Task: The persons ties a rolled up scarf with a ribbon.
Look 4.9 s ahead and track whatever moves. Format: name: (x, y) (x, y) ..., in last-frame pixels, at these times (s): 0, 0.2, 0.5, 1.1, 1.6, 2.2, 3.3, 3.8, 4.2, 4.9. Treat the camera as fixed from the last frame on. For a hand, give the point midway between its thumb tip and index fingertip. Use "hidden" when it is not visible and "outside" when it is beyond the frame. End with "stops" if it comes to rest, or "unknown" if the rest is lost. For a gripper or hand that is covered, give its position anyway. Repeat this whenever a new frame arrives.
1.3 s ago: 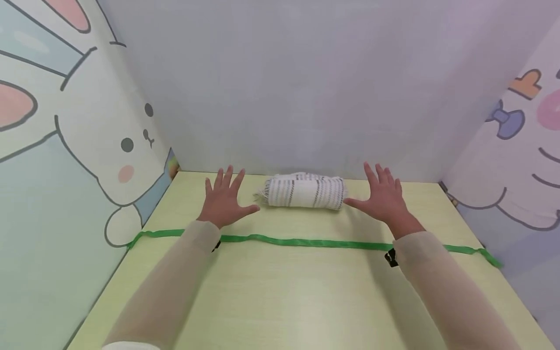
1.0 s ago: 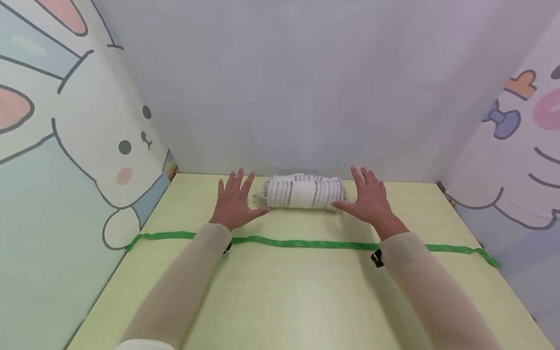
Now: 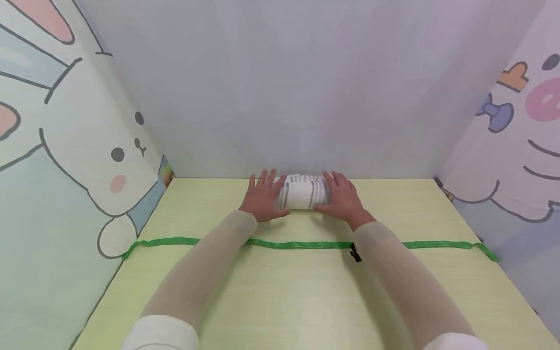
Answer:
rolled white striped scarf: (303, 192) (303, 192) (300, 192) (300, 193) (301, 194) (301, 193) (298, 194) (297, 197) (296, 201) (296, 203)
left hand: (287, 194) (290, 194) (288, 194) (287, 193) (286, 195) (285, 191) (279, 191) (275, 196) (271, 199) (264, 201)
right hand: (321, 190) (317, 190) (313, 192) (315, 193) (317, 192) (317, 189) (318, 196) (320, 201) (320, 206) (322, 214)

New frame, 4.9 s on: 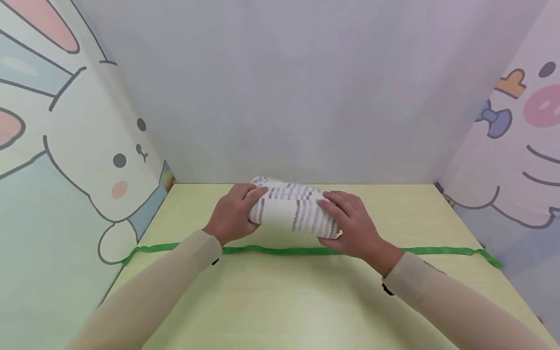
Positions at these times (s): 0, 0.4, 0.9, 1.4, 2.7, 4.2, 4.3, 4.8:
rolled white striped scarf: (294, 208) (294, 209) (296, 216) (304, 226) (299, 247) (303, 248) stops
left hand: (263, 206) (257, 204) (255, 211) (269, 217) (285, 227) (298, 221) stops
right hand: (320, 219) (325, 229) (346, 226) (343, 226) (315, 277) (308, 285) (307, 285) (308, 290)

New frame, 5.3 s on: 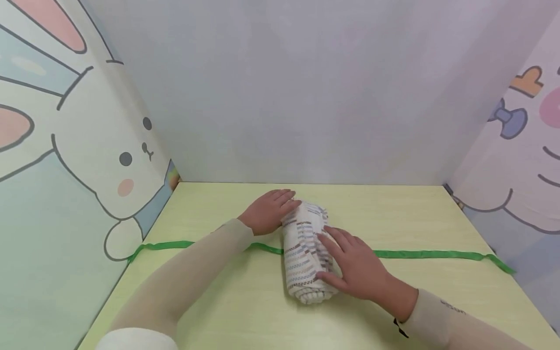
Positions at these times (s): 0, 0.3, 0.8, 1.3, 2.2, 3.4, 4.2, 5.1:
green ribbon: (279, 251) (279, 251) (279, 251) (279, 251) (276, 251) (277, 242) (276, 235) (275, 237)
left hand: (293, 213) (282, 213) (278, 232) (278, 241) (270, 255) (270, 242) (281, 240) (279, 252)
right hand: (318, 258) (329, 240) (338, 239) (336, 245) (342, 258) (340, 240) (337, 233) (334, 246)

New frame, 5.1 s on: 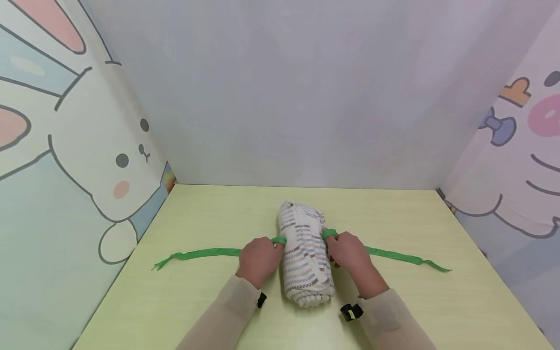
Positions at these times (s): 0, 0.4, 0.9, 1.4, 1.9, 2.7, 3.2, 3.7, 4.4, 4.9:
green ribbon: (279, 240) (279, 233) (280, 226) (276, 244) (276, 237) (280, 222) (322, 224) (315, 220) (306, 216) (306, 212)
left hand: (276, 255) (286, 242) (283, 226) (274, 227) (269, 220) (278, 209) (288, 212) (301, 212) (311, 213) (309, 212)
right hand: (330, 249) (328, 231) (327, 225) (328, 225) (340, 221) (327, 217) (319, 217) (311, 217) (305, 225) (304, 222)

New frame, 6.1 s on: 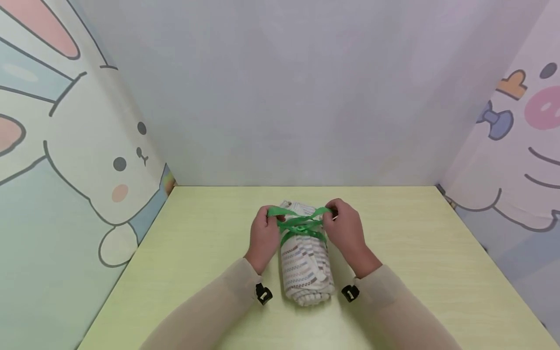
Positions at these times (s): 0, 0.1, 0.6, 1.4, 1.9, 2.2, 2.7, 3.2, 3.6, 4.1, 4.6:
left hand: (278, 213) (273, 211) (249, 198) (215, 208) (204, 223) (201, 228) (205, 232) (193, 228) (207, 219) (266, 229) (283, 244)
right hand: (328, 212) (331, 209) (347, 197) (366, 200) (385, 208) (391, 215) (399, 221) (418, 217) (384, 208) (331, 222) (326, 230)

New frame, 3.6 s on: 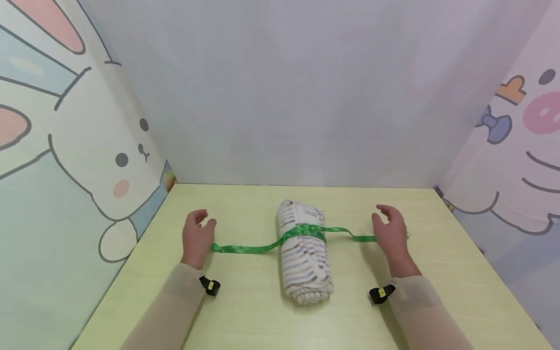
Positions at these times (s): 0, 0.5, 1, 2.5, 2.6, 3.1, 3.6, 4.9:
left hand: (206, 216) (264, 228) (280, 242) (283, 235) (284, 234) (280, 238) (270, 239) (224, 240)
right hand: (381, 209) (328, 222) (323, 229) (327, 228) (327, 228) (332, 229) (334, 235) (382, 230)

